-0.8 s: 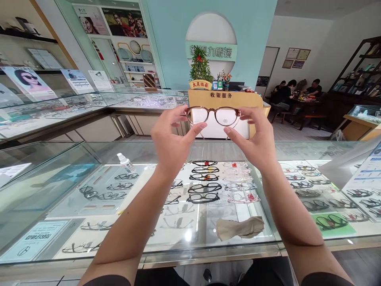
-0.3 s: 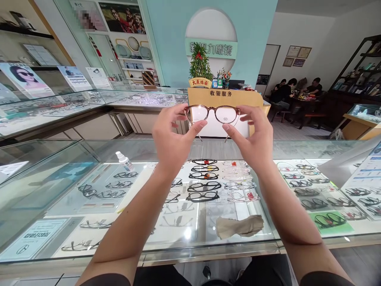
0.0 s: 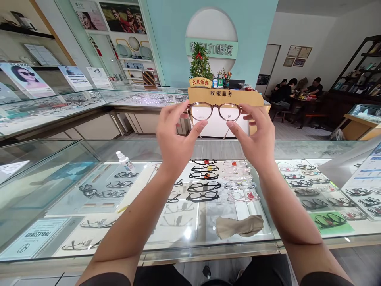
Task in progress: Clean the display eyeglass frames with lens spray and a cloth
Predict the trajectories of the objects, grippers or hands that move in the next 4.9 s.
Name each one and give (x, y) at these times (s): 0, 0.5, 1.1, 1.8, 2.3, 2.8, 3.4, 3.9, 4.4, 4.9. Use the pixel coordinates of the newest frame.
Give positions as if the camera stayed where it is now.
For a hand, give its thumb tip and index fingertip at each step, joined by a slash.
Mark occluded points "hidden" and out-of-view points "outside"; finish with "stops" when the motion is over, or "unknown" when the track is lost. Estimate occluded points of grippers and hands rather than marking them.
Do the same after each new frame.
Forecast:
left hand: (206, 121)/(190, 101) (205, 121)/(185, 105) (206, 120)/(188, 110) (208, 122)/(186, 110) (207, 122)/(187, 106) (205, 122)/(185, 103) (210, 127)/(186, 108) (210, 125)/(185, 106) (211, 126)/(190, 109) (210, 126)/(184, 109)

